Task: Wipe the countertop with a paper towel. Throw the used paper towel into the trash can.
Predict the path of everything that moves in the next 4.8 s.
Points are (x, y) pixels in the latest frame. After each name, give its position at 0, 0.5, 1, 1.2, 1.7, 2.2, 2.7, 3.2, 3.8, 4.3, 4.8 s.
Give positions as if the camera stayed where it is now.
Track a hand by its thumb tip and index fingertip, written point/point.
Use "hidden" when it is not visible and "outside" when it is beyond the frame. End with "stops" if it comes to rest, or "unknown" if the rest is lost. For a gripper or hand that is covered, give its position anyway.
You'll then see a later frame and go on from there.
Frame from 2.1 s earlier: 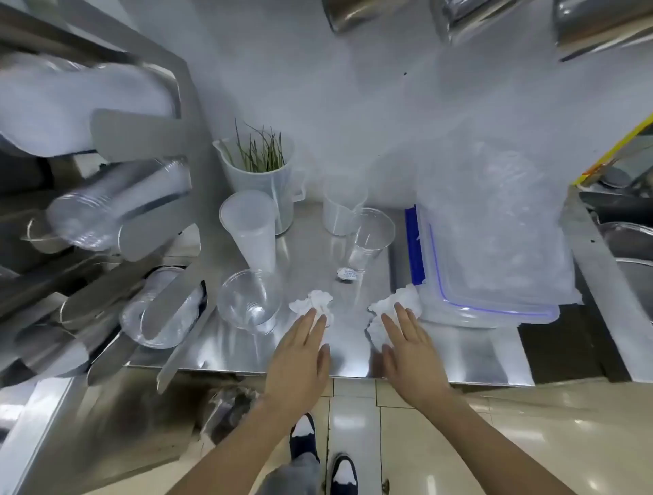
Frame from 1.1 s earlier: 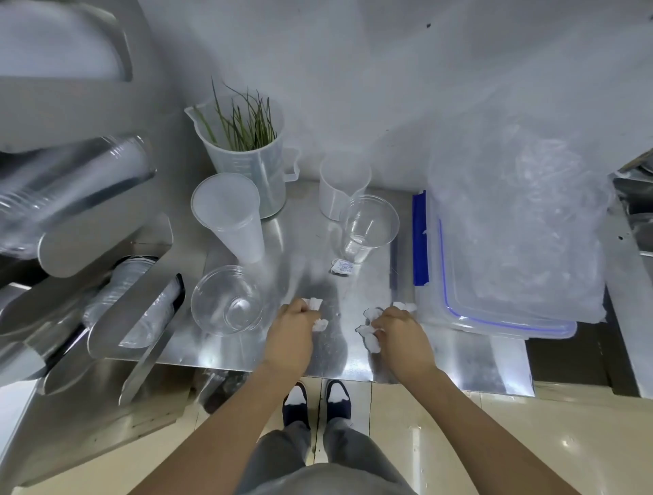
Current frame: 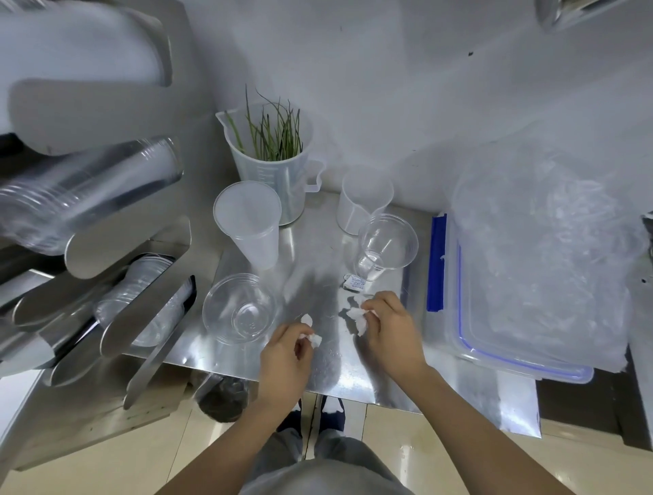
small crumpled white paper towel: (310, 331) (309, 331) (309, 331) (309, 331) (321, 354) (286, 395) (189, 450) (137, 468) (187, 432) (212, 401) (183, 416)
large crumpled white paper towel: (358, 318) (340, 304) (350, 315) (359, 323) (373, 339) (328, 371) (220, 429) (171, 445) (195, 419) (219, 400) (193, 409)
small printed wrapper: (355, 284) (345, 279) (354, 300) (362, 308) (365, 327) hidden hidden hidden hidden hidden hidden
left hand: (303, 344)/(310, 338) (306, 341)/(311, 337) (304, 341)/(311, 335) (303, 340)/(310, 335) (317, 355)/(321, 356) (289, 405)/(288, 399) (197, 454)/(193, 457) (146, 479)/(144, 472) (189, 438)/(186, 434) (212, 405)/(216, 400) (197, 428)/(196, 425)
right hand: (373, 316)/(364, 310) (353, 309)/(342, 296) (364, 312)/(352, 295) (371, 318)/(357, 303) (377, 331)/(371, 325) (325, 361)/(322, 357) (241, 412)/(223, 418) (192, 433)/(175, 436) (206, 408)/(198, 414) (229, 390)/(224, 399) (219, 409)/(212, 415)

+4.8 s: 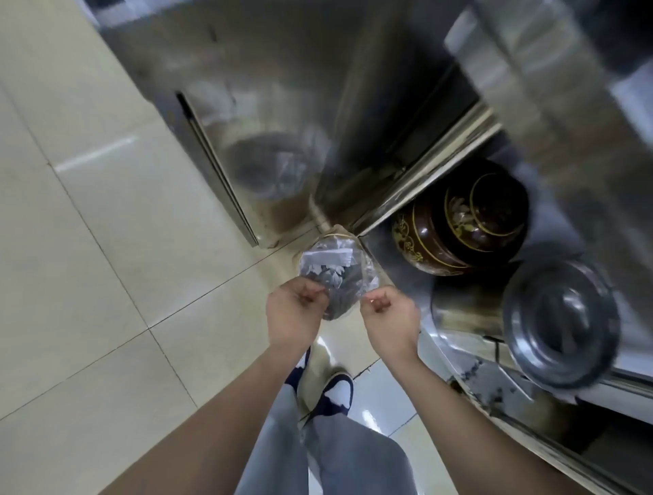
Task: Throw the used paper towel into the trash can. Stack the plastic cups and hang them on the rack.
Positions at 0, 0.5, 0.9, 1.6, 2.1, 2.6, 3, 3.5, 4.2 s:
left hand: (321, 297)/(325, 295) (651, 407)/outside unknown

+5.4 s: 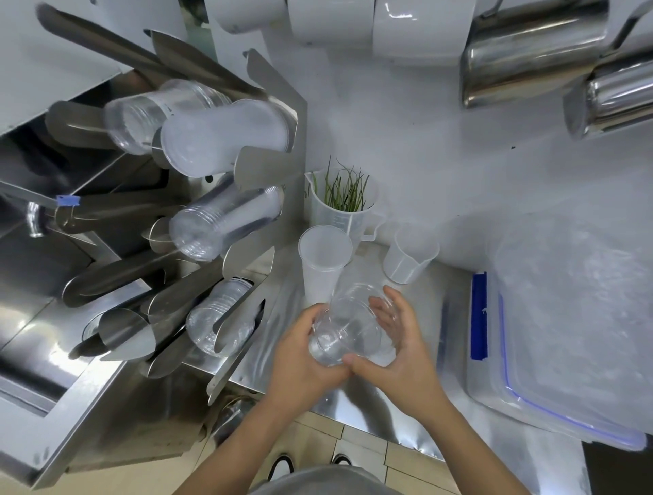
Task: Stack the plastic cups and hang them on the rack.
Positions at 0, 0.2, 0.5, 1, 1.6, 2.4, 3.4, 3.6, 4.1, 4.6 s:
clear plastic cup: (338, 337) (340, 336) (342, 340) (339, 340) (335, 336) (318, 323) (235, 371) (184, 364) (145, 335) (149, 328)
clear plastic cup: (360, 317) (351, 328) (350, 334) (346, 336) (339, 331) (322, 318) (236, 356) (190, 349) (160, 324) (165, 318)
left hand: (354, 364)/(336, 310) (354, 368)/(338, 311) (354, 370)/(341, 311) (350, 371)/(335, 307) (339, 365)/(319, 305) (342, 351)/(304, 289) (265, 383)/(192, 300) (205, 374)/(154, 311) (155, 344)/(134, 285) (146, 335)/(138, 277)
right hand: (342, 358)/(380, 288) (341, 365)/(378, 290) (341, 366)/(372, 291) (333, 372)/(356, 292) (323, 371)/(346, 285) (332, 329)/(345, 280) (281, 341)/(271, 292) (215, 338)/(226, 294) (184, 324)/(190, 290) (177, 243)/(168, 214)

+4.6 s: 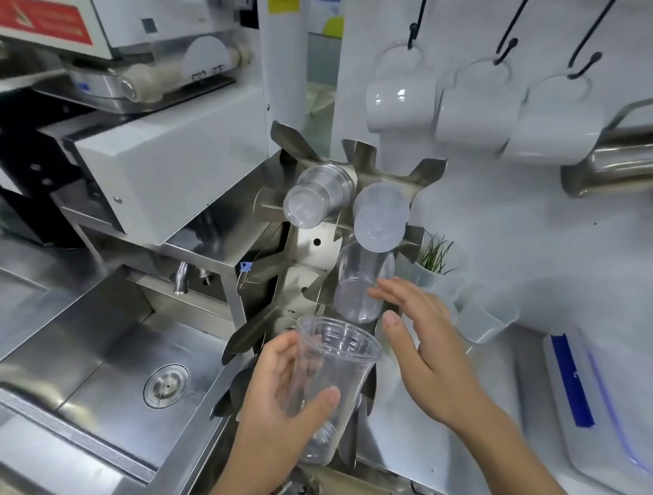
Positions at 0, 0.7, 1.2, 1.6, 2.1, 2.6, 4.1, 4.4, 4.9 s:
clear plastic cup: (330, 388) (352, 358) (357, 337) (356, 325) (359, 301) (364, 285) (366, 294) stops
clear plastic cup: (333, 378) (353, 349) (360, 328) (358, 316) (361, 294) (366, 279) hidden hidden hidden
tall frosted plastic cup: (430, 316) (430, 316) (430, 316) (430, 316) (430, 316) (430, 316) (430, 316) (432, 322) (451, 331)
left hand: (339, 396)/(305, 337) (372, 347)/(338, 306) (367, 304)/(337, 300) (354, 290)/(343, 290) (344, 311)/(337, 290) (340, 295)/(346, 288) (445, 349)/(433, 312) (435, 345)/(429, 304) (453, 339)/(433, 295)
right hand: (390, 311)/(371, 284) (403, 282)/(381, 258) (379, 318)/(392, 262) (343, 394)/(391, 272) (371, 329)/(382, 289) (387, 302)/(382, 295) (448, 355)/(467, 308) (438, 347)/(446, 301) (461, 344)/(473, 300)

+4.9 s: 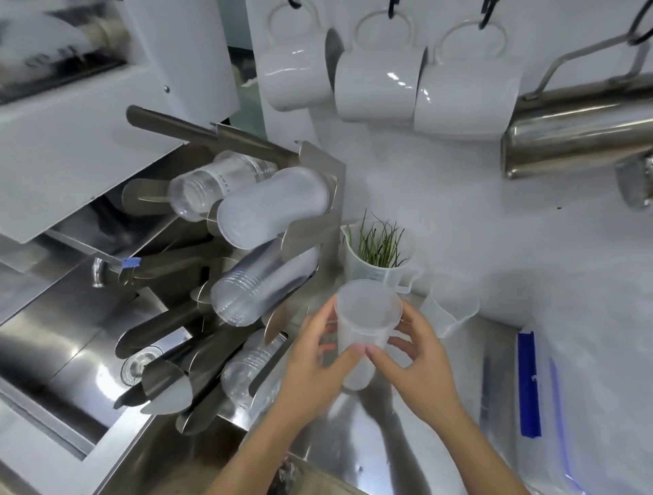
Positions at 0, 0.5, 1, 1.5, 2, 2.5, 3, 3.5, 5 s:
tall frosted plastic cup: (364, 331) (344, 382) (255, 414) (147, 377) (140, 334) (149, 315) (162, 296) (169, 279) (207, 207)
left hand: (359, 341)/(344, 292) (336, 360)/(339, 309) (271, 392)/(267, 301) (190, 392)/(164, 280) (166, 362)/(142, 268) (173, 336)/(154, 250) (187, 298)/(171, 219) (187, 252)/(182, 212) (182, 202)/(184, 193)
right hand: (367, 347)/(386, 299) (352, 375)/(365, 328) (270, 421)/(301, 338) (163, 362)/(196, 318) (251, 266)/(228, 221) (263, 230)/(237, 182) (273, 218)/(251, 173) (198, 288)/(209, 227) (232, 214)/(236, 216)

